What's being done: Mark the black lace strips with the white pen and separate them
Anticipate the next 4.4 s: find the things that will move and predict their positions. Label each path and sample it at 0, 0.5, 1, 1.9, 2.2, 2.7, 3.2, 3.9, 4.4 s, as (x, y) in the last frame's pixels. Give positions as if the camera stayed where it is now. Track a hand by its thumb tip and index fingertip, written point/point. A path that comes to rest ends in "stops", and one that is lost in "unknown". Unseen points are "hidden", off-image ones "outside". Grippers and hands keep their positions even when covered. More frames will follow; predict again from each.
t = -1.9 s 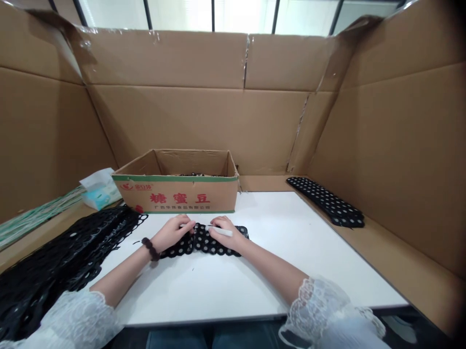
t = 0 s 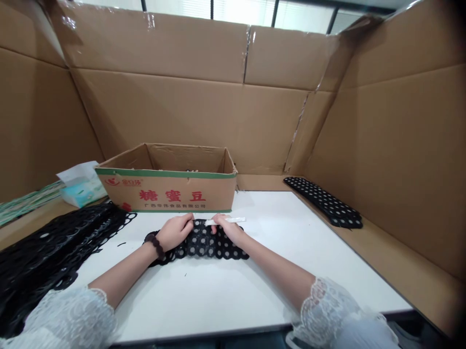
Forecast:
white pen: (226, 220) (224, 221) (222, 224) (223, 222) (221, 228) (233, 224) (236, 226) (234, 235) (239, 225)
black lace strip with holes: (198, 239) (197, 239) (197, 241) (196, 238) (196, 240) (206, 238) stops
left hand: (192, 220)/(192, 227) (193, 220)/(190, 228) (195, 222)/(192, 229) (194, 218)/(191, 227) (197, 223)/(195, 230) (210, 231)/(205, 230) (210, 229)/(204, 234) (211, 230)/(207, 236) (213, 229)/(212, 234)
right hand: (215, 218)/(216, 233) (213, 219)/(212, 234) (210, 222)/(208, 236) (213, 219)/(208, 235) (209, 225)/(206, 240) (221, 222)/(224, 233) (225, 226)/(225, 238) (219, 229)/(219, 236) (227, 228)/(225, 238)

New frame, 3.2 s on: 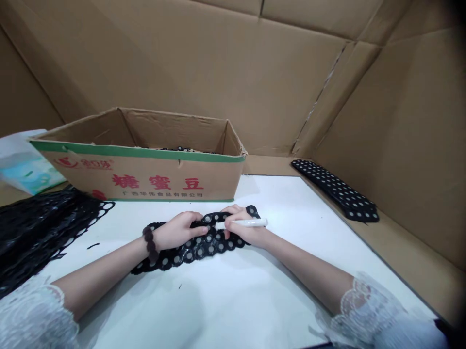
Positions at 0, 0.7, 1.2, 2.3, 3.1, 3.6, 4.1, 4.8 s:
white pen: (242, 224) (239, 235) (245, 224) (243, 227) (237, 230) (243, 229) (237, 233) (235, 235)
left hand: (209, 228)/(202, 232) (211, 230)/(205, 236) (213, 229)/(211, 233) (214, 234)/(208, 233) (208, 241)/(205, 246) (208, 240)/(198, 242) (207, 240)/(202, 242) (207, 239)/(201, 245)
right hand: (229, 224)/(229, 239) (221, 228)/(220, 235) (231, 227)/(229, 241) (227, 233)/(231, 242) (219, 232)/(221, 243) (223, 231)/(223, 243) (219, 232)/(221, 241) (215, 235)/(218, 242)

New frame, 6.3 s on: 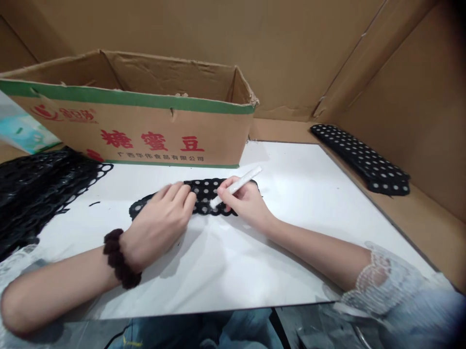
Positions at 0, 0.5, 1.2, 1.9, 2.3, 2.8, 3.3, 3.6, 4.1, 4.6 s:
white pen: (237, 185) (234, 186) (237, 183) (222, 186) (218, 186) (219, 187) (234, 185) (235, 186) (236, 184) (232, 186)
black lace strip with holes: (198, 198) (190, 197) stops
left hand: (183, 208)/(186, 205) (153, 203)/(168, 190) (189, 208)/(184, 212) (188, 210)/(182, 216) (189, 205)/(183, 213) (187, 207)/(181, 211) (197, 212)/(198, 205) (203, 211)/(195, 215) (204, 209)/(194, 216) (201, 203)/(195, 210)
right hand: (219, 190)/(222, 194) (218, 191)/(220, 195) (223, 185)/(227, 190) (208, 191)/(216, 188) (205, 196)/(212, 194) (204, 196)/(210, 196) (221, 192)/(227, 189) (222, 193)/(226, 192) (223, 192)/(228, 188) (219, 198)/(224, 196)

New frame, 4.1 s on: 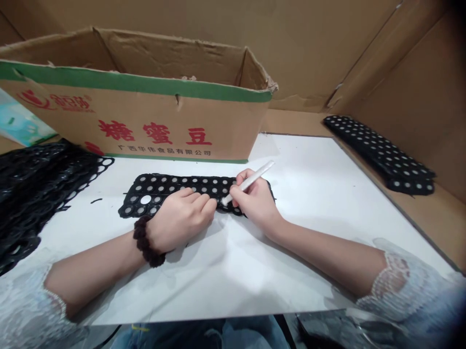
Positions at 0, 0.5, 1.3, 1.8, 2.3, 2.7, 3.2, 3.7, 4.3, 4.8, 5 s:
left hand: (213, 208)/(202, 216) (210, 202)/(204, 210) (206, 207)/(209, 198) (204, 204)/(202, 210) (206, 201)/(204, 208) (208, 199)/(205, 203) (208, 204)/(205, 206) (210, 212)/(221, 208) (213, 217)/(212, 212) (202, 220)/(216, 224) (199, 224)/(209, 230)
right hand: (234, 190)/(239, 186) (229, 196)/(235, 194) (231, 182)/(238, 183) (231, 181)/(237, 181) (230, 182)/(236, 182) (227, 190)/(233, 188) stops

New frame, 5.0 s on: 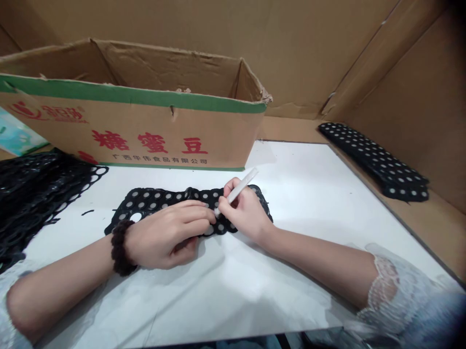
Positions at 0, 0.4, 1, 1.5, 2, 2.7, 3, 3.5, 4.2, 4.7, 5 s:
white pen: (237, 189) (237, 190) (242, 188) (242, 198) (241, 203) (240, 200) (238, 202) (240, 212) (241, 200) (240, 200) (236, 203)
black lace strip with holes: (192, 210) (193, 211) (190, 212) (189, 211) (187, 213) (188, 212) (185, 213) (184, 214) (190, 222) (190, 223) (187, 224)
left hand: (194, 237)/(204, 243) (198, 239)/(198, 239) (204, 222)/(205, 214) (205, 218)/(205, 190) (208, 212)/(205, 191) (214, 211)/(207, 188) (195, 212)/(202, 187) (199, 209)/(199, 200) (202, 210)/(192, 215) stops
right hand: (223, 199)/(227, 199) (221, 198)/(226, 198) (224, 193)/(229, 194) (220, 197)/(230, 201) (218, 202)/(229, 203) (217, 201)/(227, 203) (217, 203)/(225, 204) (213, 207)/(218, 212) (213, 202)/(219, 213) (213, 204)/(215, 218) (209, 203)/(215, 217)

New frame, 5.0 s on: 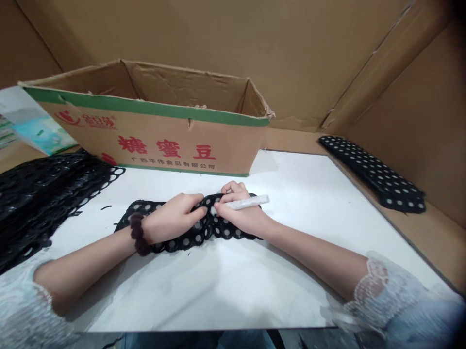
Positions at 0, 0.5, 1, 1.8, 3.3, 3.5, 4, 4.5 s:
left hand: (207, 207)/(200, 216) (205, 206)/(203, 207) (205, 207)/(197, 215) (206, 207)/(197, 214) (208, 201)/(201, 202) (208, 201)/(194, 211) stops
right hand: (216, 204)/(220, 217) (222, 197)/(226, 213) (218, 202)/(224, 213) (217, 204)/(222, 214) (221, 195)/(226, 207) (218, 197)/(225, 209) (220, 194)/(227, 207) (220, 195)/(225, 212)

